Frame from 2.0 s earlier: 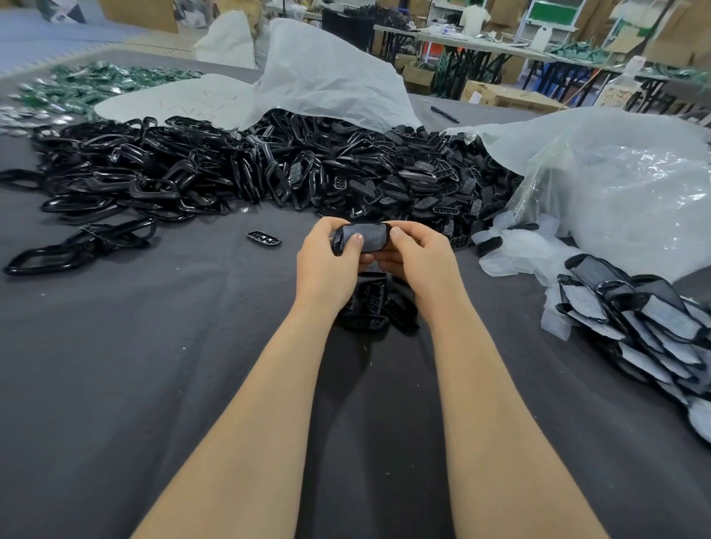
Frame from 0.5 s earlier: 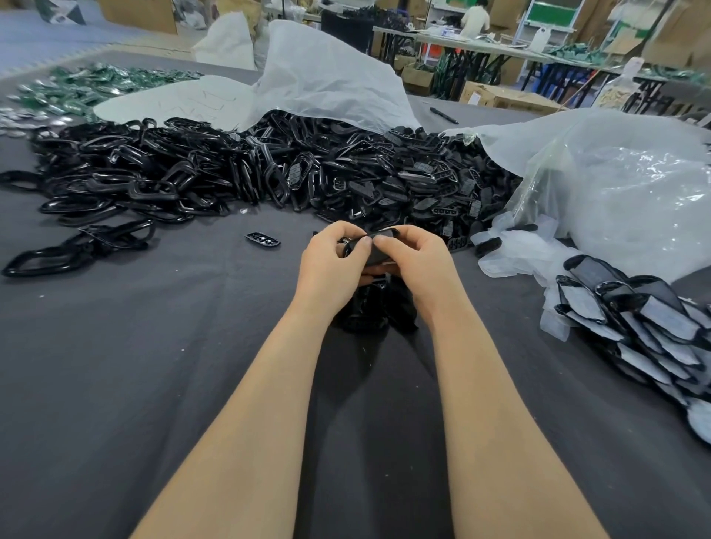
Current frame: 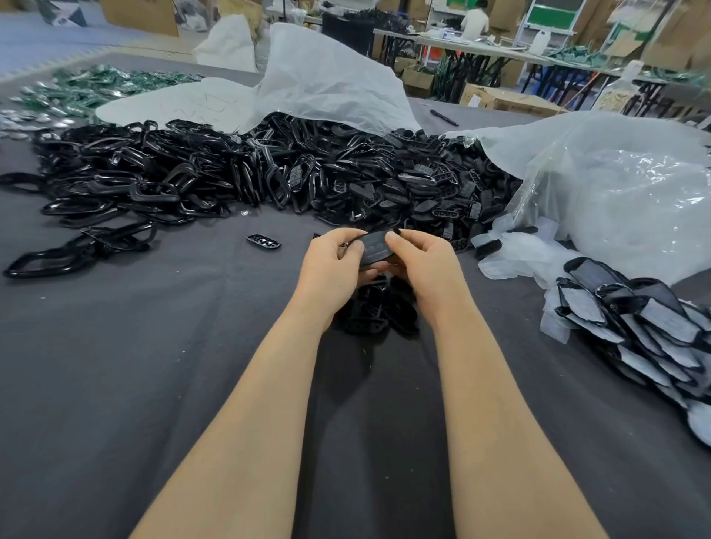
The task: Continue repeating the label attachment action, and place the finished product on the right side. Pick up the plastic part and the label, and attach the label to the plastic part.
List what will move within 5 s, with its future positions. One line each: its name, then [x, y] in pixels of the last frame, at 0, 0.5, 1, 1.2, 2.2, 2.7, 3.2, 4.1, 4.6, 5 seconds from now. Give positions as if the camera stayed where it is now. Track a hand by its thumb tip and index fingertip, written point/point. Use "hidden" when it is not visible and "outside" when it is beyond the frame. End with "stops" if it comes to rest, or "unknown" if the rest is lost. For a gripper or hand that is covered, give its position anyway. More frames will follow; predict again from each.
black plastic buckle with label: [372, 247] [369, 244] [370, 244] [371, 246] [620, 276] [641, 301] [658, 307] stops
glossy black plastic frame: hidden hidden hidden hidden hidden hidden hidden hidden [292, 208] [350, 225]
left hand: [356, 243]/[370, 234] [365, 250]/[368, 232] [366, 253]/[370, 233] [363, 256]/[372, 234] [610, 273]/[609, 266] [632, 289]/[608, 278] [483, 218]/[482, 209] [230, 207]/[230, 193] [282, 186]/[285, 191] [341, 226]/[342, 219]
right hand: [386, 237]/[374, 241] [386, 242]/[379, 244] [384, 252]/[379, 246] [382, 254]/[381, 247] [665, 277]/[671, 279] [678, 307]/[696, 294] [512, 225]/[506, 225] [263, 210]/[274, 190] [304, 214]/[282, 222] [359, 230]/[363, 224]

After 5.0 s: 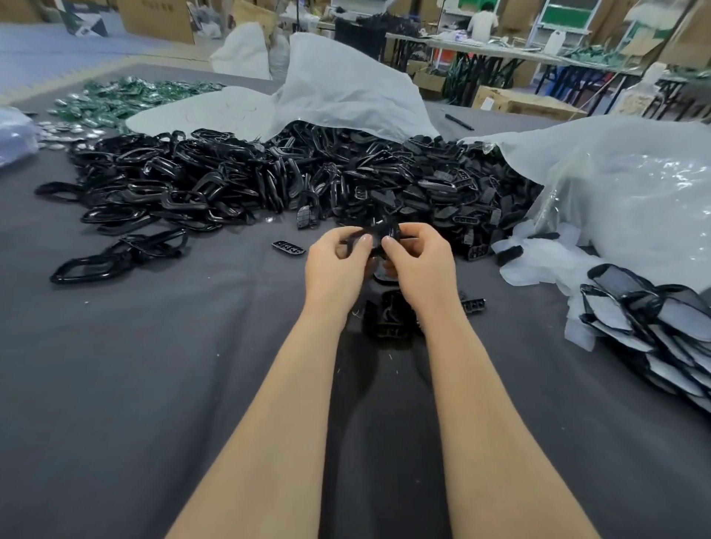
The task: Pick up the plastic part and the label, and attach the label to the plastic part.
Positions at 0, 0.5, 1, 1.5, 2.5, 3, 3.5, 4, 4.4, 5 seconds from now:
glossy black plastic frame: [374, 233] [384, 244] [328, 236] [335, 239] [386, 241] [386, 241] [382, 243] stops
black plastic insert: hidden hidden hidden [402, 264] [389, 242] [388, 242] [385, 243] [386, 243] [380, 241] [377, 236]
translucent white label: hidden hidden hidden hidden hidden hidden hidden [497, 255] [426, 226] [379, 243]
left hand: [366, 234]/[367, 228] [389, 241]/[381, 228] [314, 227]/[306, 221] [318, 227]/[314, 231] [372, 236]/[376, 230] [369, 236]/[373, 232] [369, 242]/[367, 234] [369, 241]/[367, 234] [360, 242]/[359, 231] [368, 242]/[369, 231]
right hand: [383, 238]/[387, 232] [403, 240]/[391, 232] [376, 268]/[400, 249] [393, 253]/[404, 253] [402, 236]/[404, 232] [401, 239]/[408, 240] [464, 242]/[474, 238] [481, 254]/[487, 248] [434, 236]/[440, 228] [396, 243]/[398, 243]

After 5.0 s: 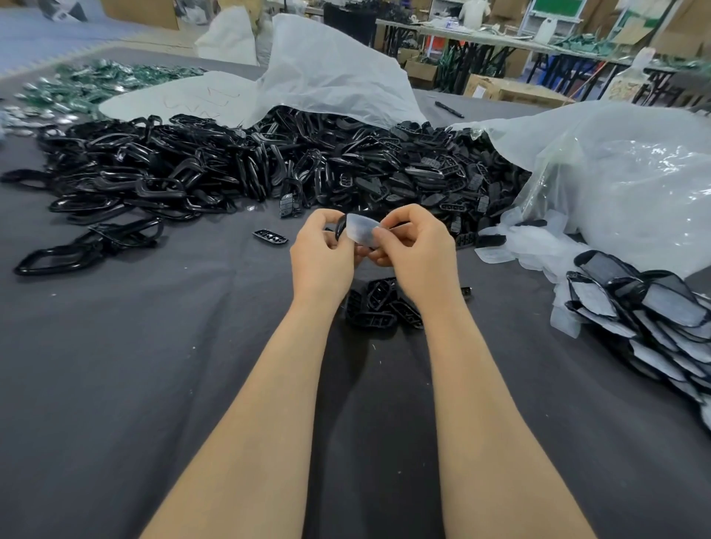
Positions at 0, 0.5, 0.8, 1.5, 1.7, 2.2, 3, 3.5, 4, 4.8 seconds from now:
glossy black plastic frame: [362, 228] [354, 220] [356, 218] [376, 224] [378, 225] [379, 230] [368, 224] [377, 224] [376, 229] [370, 230]
translucent white label: [362, 230] [371, 232] [362, 236] [378, 226] [380, 226] [380, 230] [370, 224] [378, 223] [377, 229] [372, 229]
left hand: [351, 230]/[351, 218] [336, 222]/[336, 212] [339, 220]/[341, 211] [358, 224]/[367, 217] [361, 224]/[367, 218] [364, 228]/[368, 220] [354, 229]/[354, 222] [361, 228]/[361, 223] [353, 220]/[362, 217] [365, 234]/[360, 222]
right hand: [380, 230]/[381, 230] [385, 234]/[386, 230] [376, 232]/[376, 230] [391, 222]/[400, 224] [391, 224]/[403, 219] [390, 227]/[390, 231] [378, 225]/[391, 217] [395, 218]/[396, 214] [389, 226]/[386, 229] [376, 237]/[379, 230]

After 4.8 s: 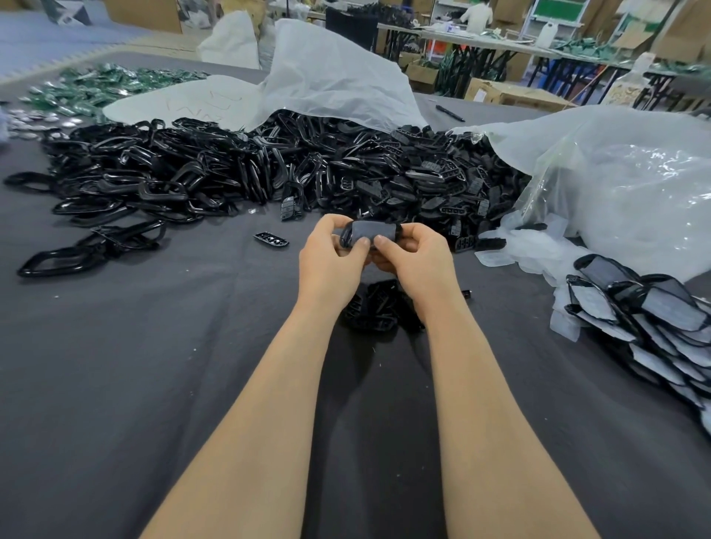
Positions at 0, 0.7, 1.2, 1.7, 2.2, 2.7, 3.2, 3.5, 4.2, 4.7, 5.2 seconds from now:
glossy black plastic frame: [370, 233] [372, 233] [376, 238] [380, 245] [379, 245] [378, 239] [377, 238] [373, 236] [367, 238] [373, 238] [421, 224]
translucent white label: [372, 232] [375, 232] [377, 237] [385, 246] [384, 246] [380, 239] [378, 238] [375, 236] [368, 238] [374, 237] [423, 223]
left hand: [365, 237]/[360, 225] [358, 237]/[371, 231] [360, 247]/[376, 235] [376, 249]/[376, 239] [376, 247]/[378, 238] [369, 244]/[370, 234] [358, 244]/[362, 230] [361, 244]/[359, 231] [353, 237]/[352, 232] [356, 245]/[368, 236] [408, 217]/[399, 208]
right hand: [376, 240]/[379, 233] [387, 244]/[379, 237] [375, 238]/[383, 228] [379, 241]/[381, 235] [380, 238]/[375, 232] [392, 235]/[388, 228] [399, 232]/[396, 228] [389, 238]/[393, 227] [383, 243]/[388, 227] [385, 242]/[387, 231] [441, 218]/[448, 216]

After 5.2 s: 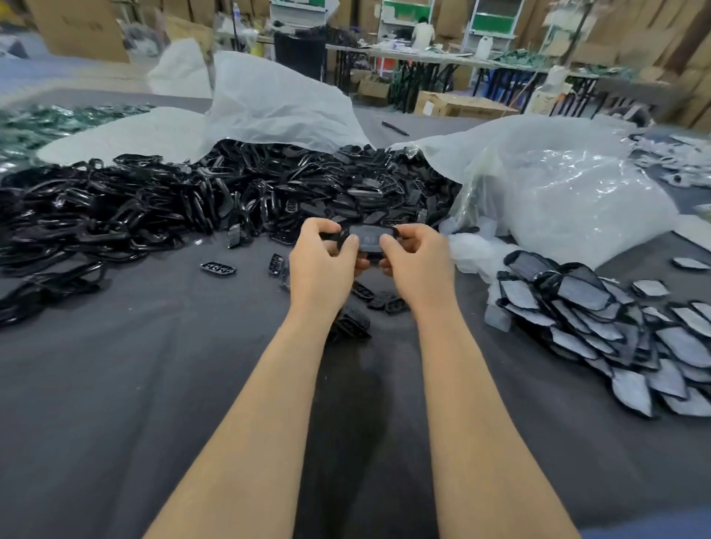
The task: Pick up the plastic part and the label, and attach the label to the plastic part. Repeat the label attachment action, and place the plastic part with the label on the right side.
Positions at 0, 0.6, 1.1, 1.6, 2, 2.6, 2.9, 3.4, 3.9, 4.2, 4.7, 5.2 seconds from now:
glossy black plastic frame: [368, 239] [576, 301] [590, 301] stops
translucent white label: [369, 238] [576, 302] [590, 303] stops
glossy black plastic frame: hidden [329, 274] [329, 274] [297, 270] [278, 256] [264, 252] [281, 251] [297, 250] [302, 253] [302, 255] [307, 257] [304, 261]
black plastic insert: hidden hidden hidden hidden hidden [332, 260] [324, 234] [309, 248] [313, 252] [313, 255] stops
left hand: [350, 235]/[340, 228] [562, 285]/[544, 274] [504, 243]/[497, 238] [254, 253]/[258, 243] [264, 234]/[267, 251] [251, 253]/[251, 243] [268, 249]/[267, 240] [290, 247]/[292, 238] [298, 253]/[295, 241] [297, 255]/[294, 245] [301, 255]/[297, 247] [305, 260]/[299, 253]
right hand: [380, 233]/[387, 230] [606, 303]/[632, 300] [531, 258]/[542, 250] [289, 271]/[320, 268] [315, 257]/[293, 247] [342, 255]/[337, 257] [339, 236]/[334, 236] [323, 243]/[322, 237] [330, 246]/[330, 241] [329, 250]/[328, 243] [329, 247]/[331, 243] [325, 257]/[327, 249]

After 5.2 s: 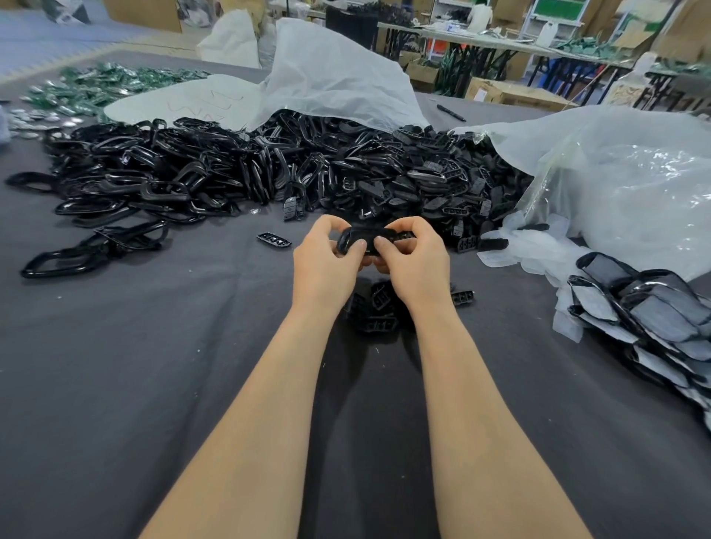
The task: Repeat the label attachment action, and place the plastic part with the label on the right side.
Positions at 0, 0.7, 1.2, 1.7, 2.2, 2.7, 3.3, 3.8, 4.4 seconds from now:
translucent white label: [498, 258] [498, 258] [492, 257] [440, 234] [406, 221] [428, 216] [415, 239] hidden hidden
left hand: [359, 240]/[355, 232] [359, 242]/[347, 231] [347, 236]/[350, 232] [345, 233]/[346, 228] [344, 233]/[343, 225] [344, 231]/[343, 223] [339, 234]/[346, 223] [346, 236]/[360, 227] [339, 235]/[354, 235]
right hand: [379, 239]/[385, 230] [380, 239]/[381, 231] [449, 253]/[465, 263] [458, 231]/[454, 223] [416, 224]/[416, 219] [430, 223]/[435, 222] [421, 238]/[419, 233] [390, 235]/[396, 216] [371, 247]/[354, 230]

